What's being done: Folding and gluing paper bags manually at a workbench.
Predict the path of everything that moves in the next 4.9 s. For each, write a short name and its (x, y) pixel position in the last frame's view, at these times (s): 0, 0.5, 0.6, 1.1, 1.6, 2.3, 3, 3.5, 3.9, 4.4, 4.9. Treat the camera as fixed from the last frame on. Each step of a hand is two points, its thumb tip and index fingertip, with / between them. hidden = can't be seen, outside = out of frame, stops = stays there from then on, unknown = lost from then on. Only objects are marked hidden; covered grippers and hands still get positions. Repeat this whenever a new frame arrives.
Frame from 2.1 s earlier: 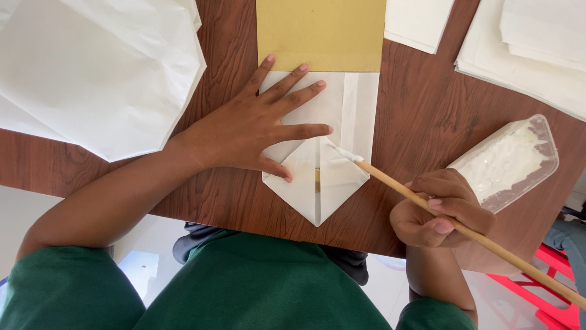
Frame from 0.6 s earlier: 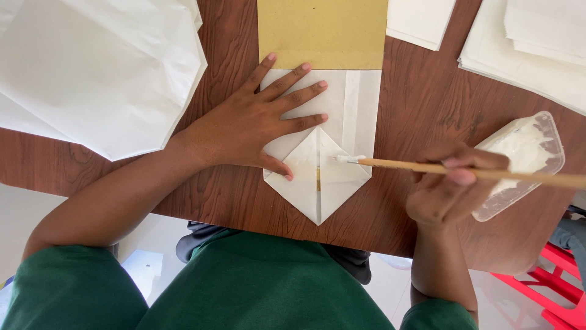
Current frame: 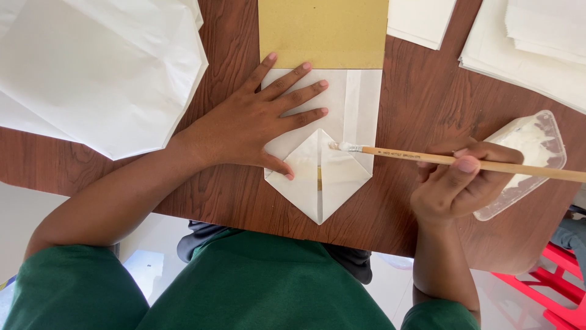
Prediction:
wooden glue brush: (458, 161) (461, 137) (461, 147) (472, 149) (480, 167) (473, 159) (427, 196) (428, 201) (437, 209) (452, 192) (451, 214)
right hand: (474, 157)/(465, 154) (455, 132)/(448, 139) (465, 144)/(463, 144) (463, 139)/(461, 143) (486, 159)/(474, 158) (471, 157)/(466, 152) (416, 196)/(418, 183) (393, 188)/(400, 176) (407, 189)/(406, 182) (475, 194)/(475, 186) (429, 204)/(425, 194)

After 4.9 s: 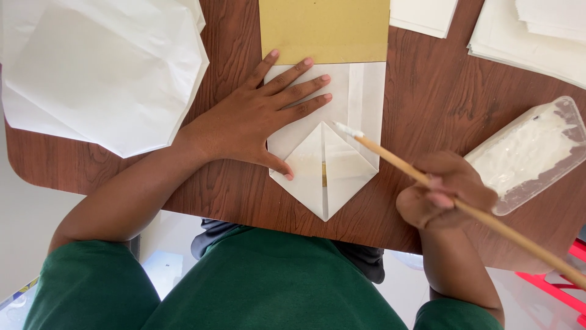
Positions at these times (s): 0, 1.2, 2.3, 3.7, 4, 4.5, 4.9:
wooden glue brush: (458, 204) (445, 251) outside (534, 179) stops
white paper bag with tan cardboard insert: (324, 108) (327, 109) (335, 99) (331, 94) (325, 105) (317, 102) (320, 101)
left hand: (296, 182)/(331, 96) (299, 182)/(332, 97) (311, 176)/(301, 145) (302, 149)/(296, 149) (290, 151)/(294, 148) (285, 152)/(289, 149) (283, 148)/(291, 154)
right hand: (437, 196)/(433, 186) (417, 242)/(415, 230) outside (517, 242)/(495, 249) (366, 163)/(373, 149) (334, 143)/(338, 142) (355, 146)/(341, 152)

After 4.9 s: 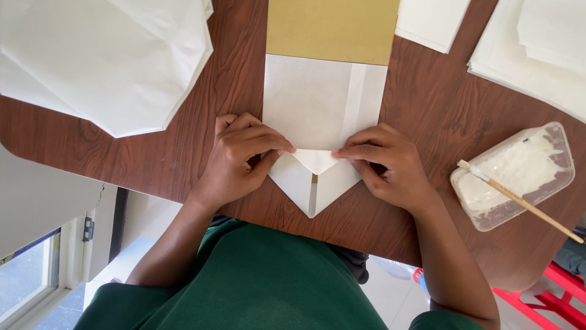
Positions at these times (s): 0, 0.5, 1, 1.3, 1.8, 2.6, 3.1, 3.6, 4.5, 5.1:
white paper bag with tan cardboard insert: (322, 103) (325, 106) (322, 109) (322, 110) (320, 111) (323, 106) (321, 101) (331, 100) (363, 94) (357, 94)
left hand: (281, 145)/(289, 153) (299, 159)/(289, 165) (299, 153)/(279, 159) (303, 160)/(286, 159) (313, 170)/(300, 166) (294, 149)/(298, 140) (294, 146)/(266, 87) (265, 117)/(242, 63) (303, 116)/(299, 64) (293, 166)/(302, 149)
right hand: (352, 151)/(337, 155) (324, 154)/(342, 163) (327, 161)/(339, 155) (332, 163)/(334, 154) (324, 174)/(325, 153) (343, 150)/(335, 150) (348, 144)/(385, 97) (352, 153)/(386, 113) (377, 145)/(409, 112) (342, 168)/(336, 154)

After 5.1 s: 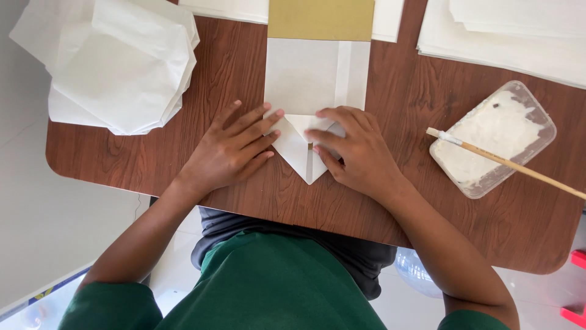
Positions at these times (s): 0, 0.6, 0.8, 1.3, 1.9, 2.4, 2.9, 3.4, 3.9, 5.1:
white paper bag with tan cardboard insert: (316, 81) (313, 81) (313, 80) (307, 76) (305, 77) (309, 76) (312, 76) (304, 69) (306, 71) (309, 72)
left hand: (274, 152)/(280, 135) (286, 175)/(295, 138) (290, 172)/(295, 137) (273, 150)/(279, 151) (282, 150)/(280, 150) (287, 148)/(286, 149) (284, 150)/(283, 150) (271, 145)/(271, 144) (267, 141)/(274, 146) (294, 141)/(290, 139)
right hand: (317, 147)/(309, 135) (308, 180)/(316, 179) (307, 176)/(314, 175) (312, 162)/(317, 157) (307, 146)/(309, 147) (316, 151)/(323, 146) (325, 156)/(327, 146) (328, 144)/(325, 148) (324, 146)/(321, 151) (313, 141)/(319, 141)

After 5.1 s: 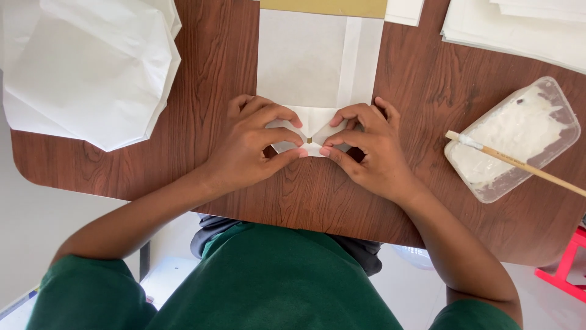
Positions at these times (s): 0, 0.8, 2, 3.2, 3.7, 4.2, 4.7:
left hand: (301, 149)/(297, 147) (302, 134)/(295, 138) (295, 131)/(298, 132) (286, 152)/(304, 137) (290, 151)/(302, 136) (291, 153)/(300, 136) (293, 156)/(311, 127)
right hand: (322, 148)/(328, 148) (315, 134)/(321, 136) (313, 129)/(326, 122) (323, 150)/(323, 132) (311, 149)/(324, 135) (307, 147)/(328, 134) (316, 136)/(329, 137)

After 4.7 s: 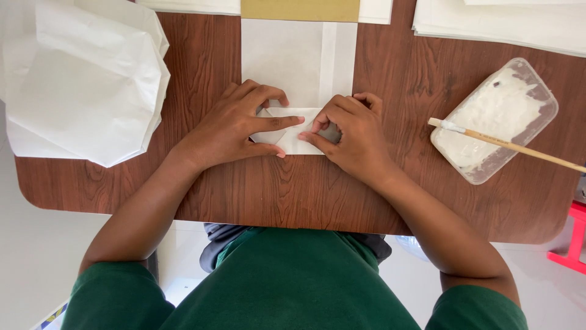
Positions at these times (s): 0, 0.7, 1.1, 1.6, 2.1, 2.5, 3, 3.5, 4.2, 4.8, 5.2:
wooden glue brush: (511, 146) (511, 146) (511, 146) (511, 146) (511, 146) (511, 146) (511, 146) (511, 146) (511, 146) (527, 140) outside
white paper bag with tan cardboard insert: (298, 70) (302, 72) (300, 80) (301, 78) (302, 76) (304, 75) (301, 79) (301, 82) (298, 74) (306, 66) (308, 66)
left hand: (284, 154)/(298, 124) (286, 156)/(298, 131) (285, 139)/(290, 126) (286, 167)/(290, 123) (287, 168)/(296, 125) (287, 171)/(308, 138) (289, 176)/(298, 125) (289, 183)/(295, 127) (288, 108)/(249, 50) (309, 95)/(255, 15) (327, 80)/(265, 7)
right hand: (305, 132)/(316, 132) (313, 152)/(317, 132) (308, 174)/(312, 166) (304, 190)/(305, 175) (300, 216)/(298, 192) (299, 194)/(300, 176) (301, 163)/(297, 126) (294, 182)/(295, 137) (518, 226)/(520, 209) (568, 147)/(560, 186) outside

